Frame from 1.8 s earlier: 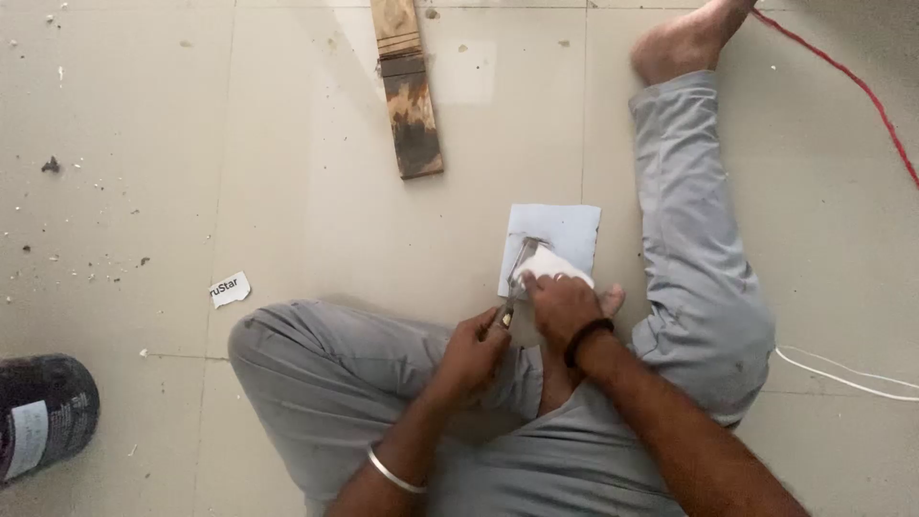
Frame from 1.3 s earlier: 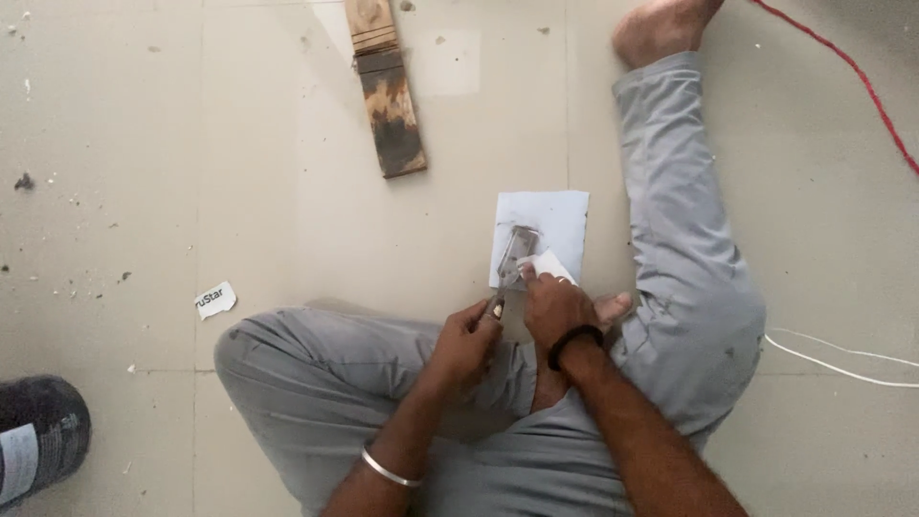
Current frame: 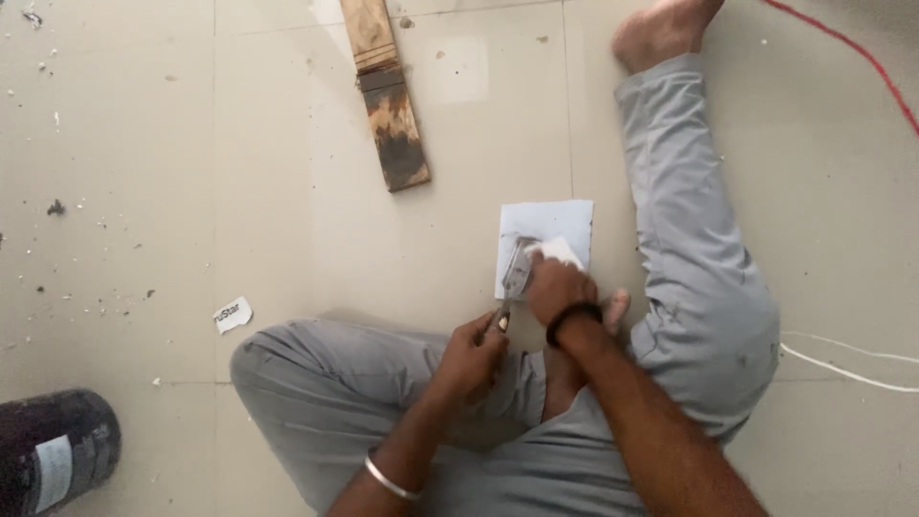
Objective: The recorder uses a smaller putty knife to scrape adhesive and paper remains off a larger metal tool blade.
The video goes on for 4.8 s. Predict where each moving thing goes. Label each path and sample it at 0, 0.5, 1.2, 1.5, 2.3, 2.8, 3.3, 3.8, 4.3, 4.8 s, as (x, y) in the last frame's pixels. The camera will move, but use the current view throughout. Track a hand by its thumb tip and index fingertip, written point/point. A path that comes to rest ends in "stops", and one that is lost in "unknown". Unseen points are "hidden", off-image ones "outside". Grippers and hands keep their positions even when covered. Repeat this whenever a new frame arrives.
torn white sandpaper piece with printed back: (556, 257) (553, 255) (544, 301) (545, 300) (537, 288) (536, 284) (536, 284) (556, 270) (547, 261) (539, 277)
right hand: (536, 278)/(540, 259) (537, 265)/(540, 260) (526, 330)/(524, 291) (517, 327)/(524, 299) (520, 316)/(524, 298) (526, 311)/(526, 273) (524, 317)/(523, 275) (539, 303)/(539, 272) (535, 296)/(534, 261) (529, 314)/(524, 273)

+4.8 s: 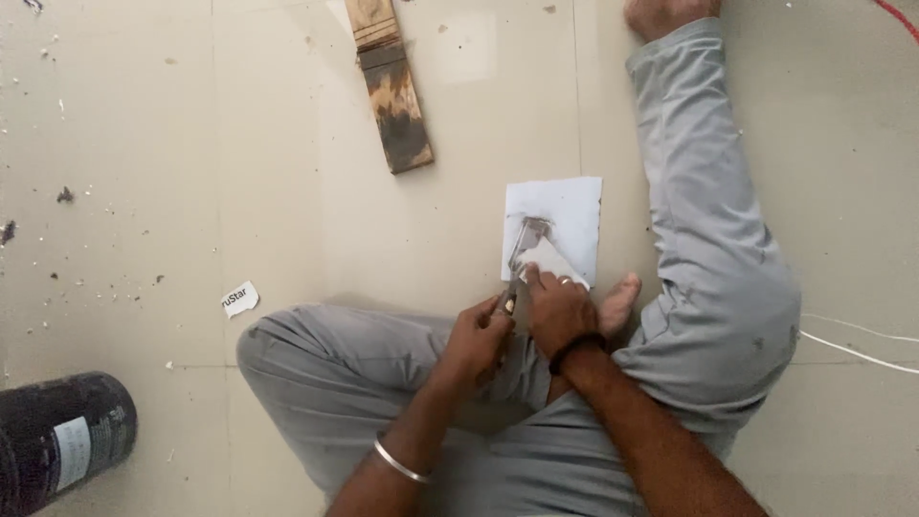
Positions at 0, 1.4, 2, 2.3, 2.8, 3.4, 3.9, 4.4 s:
torn white sandpaper piece with printed back: (549, 264) (583, 263) (549, 257) (550, 250) (561, 247) (561, 234) (558, 257) (556, 247)
right hand: (538, 303)/(533, 261) (599, 256)/(596, 249) (541, 285)/(538, 260) (544, 274)/(548, 259) (564, 262)/(563, 252) (559, 265)/(556, 243) (545, 290)/(543, 263) (553, 282)/(546, 253)

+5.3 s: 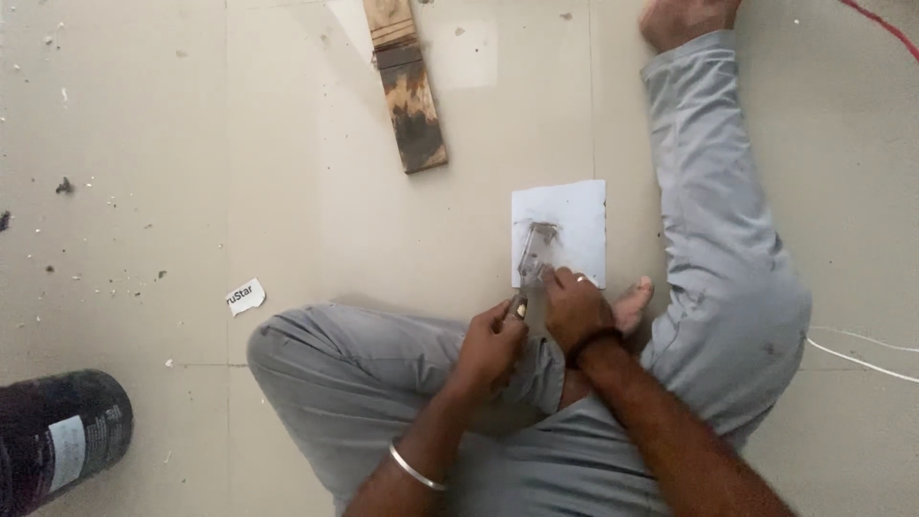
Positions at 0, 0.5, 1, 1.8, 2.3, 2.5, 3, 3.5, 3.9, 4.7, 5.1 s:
torn white sandpaper piece with printed back: (554, 266) (556, 267) (570, 236) (569, 234) (549, 261) (543, 257) (555, 243) (529, 274) (535, 259) stops
right hand: (561, 303)/(552, 272) (549, 297)/(544, 266) (564, 271)/(556, 252) (561, 266)/(554, 243) (553, 296)/(534, 267) (547, 285)/(530, 258) (552, 269)/(543, 255) (534, 293)/(523, 276) (530, 275)/(538, 279) (532, 281)/(536, 277) (544, 289)/(539, 279)

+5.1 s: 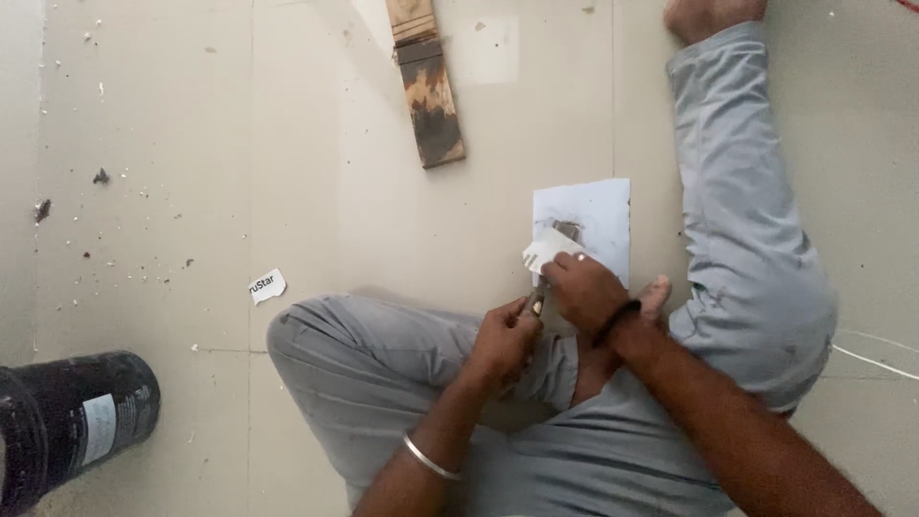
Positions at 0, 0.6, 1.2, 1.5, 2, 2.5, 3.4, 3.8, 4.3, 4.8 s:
torn white sandpaper piece with printed back: (553, 253) (547, 246) (554, 258) (559, 243) (553, 239) (548, 249) (555, 227) (568, 239) (655, 197) (625, 213)
left hand: (534, 318)/(548, 309) (533, 312)/(546, 299) (534, 312)/(545, 303) (536, 313)/(545, 302) (537, 314)/(549, 300) (538, 317)/(551, 313) (533, 316)/(546, 296) (538, 304)/(550, 307) (531, 319)/(525, 310) (538, 312)/(530, 296)
right hand: (559, 283)/(555, 273) (566, 299)/(539, 254) (565, 305)/(539, 266) (570, 288)/(541, 250) (569, 281)/(543, 245) (576, 291)/(540, 253) (555, 260)/(553, 221) (584, 266)/(585, 247) (683, 213)/(668, 205) (657, 221)/(660, 211)

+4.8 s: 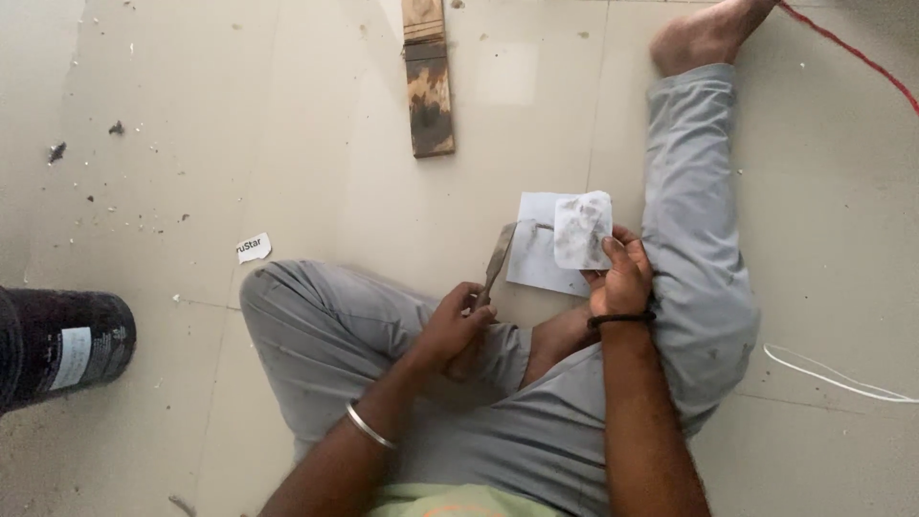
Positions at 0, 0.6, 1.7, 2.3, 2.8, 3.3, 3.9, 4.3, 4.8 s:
metal chisel-like scraper with brown handle: (484, 297) (499, 298) (500, 289) (500, 294) (502, 284) (508, 286) (506, 287) (504, 290) (502, 282)
torn white sandpaper piece with printed back: (583, 230) (589, 229) (508, 255) (499, 269) (547, 231) (512, 245) (503, 256) (497, 261) (502, 244)
left hand: (489, 308)/(486, 294) (507, 308)/(497, 295) (496, 300)/(509, 301) (497, 300)/(504, 310) (496, 299)/(508, 301) (502, 299)/(511, 302) (503, 298)/(511, 306) (499, 298)/(514, 299) (494, 295)/(499, 303)
right hand: (610, 240)/(614, 232) (600, 238)/(599, 243) (532, 296)/(523, 251) (519, 297)/(517, 259) (564, 261)/(556, 260) (540, 282)/(533, 257) (523, 298)/(523, 255) (526, 296)/(518, 260) (534, 279)/(529, 248)

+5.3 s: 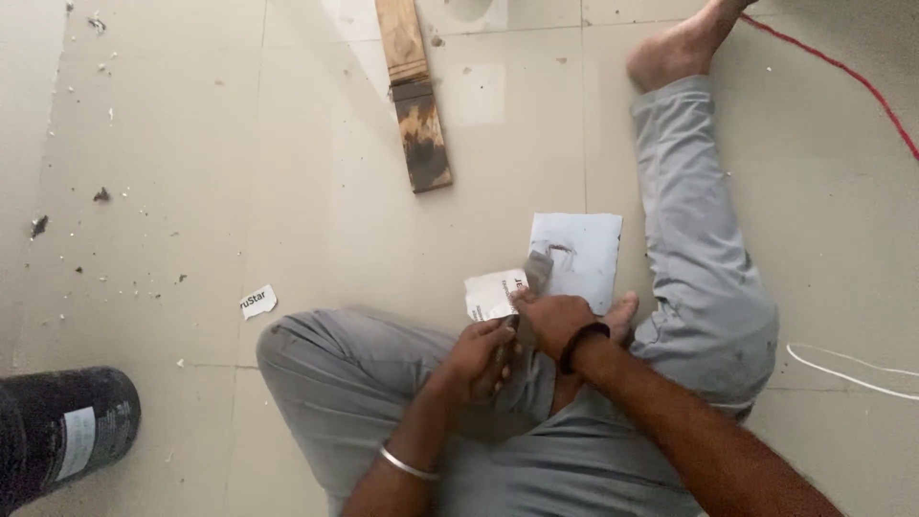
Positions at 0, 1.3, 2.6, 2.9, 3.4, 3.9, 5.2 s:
torn white sandpaper piece with printed back: (495, 294) (499, 298) (526, 275) (530, 274) (538, 266) (530, 271) (527, 264)
right hand: (537, 323)/(517, 288) (522, 317)/(522, 297) (530, 300)/(531, 310) (530, 302)/(533, 323) (533, 289)/(543, 311) (536, 296)/(544, 305) (539, 292)/(545, 298)

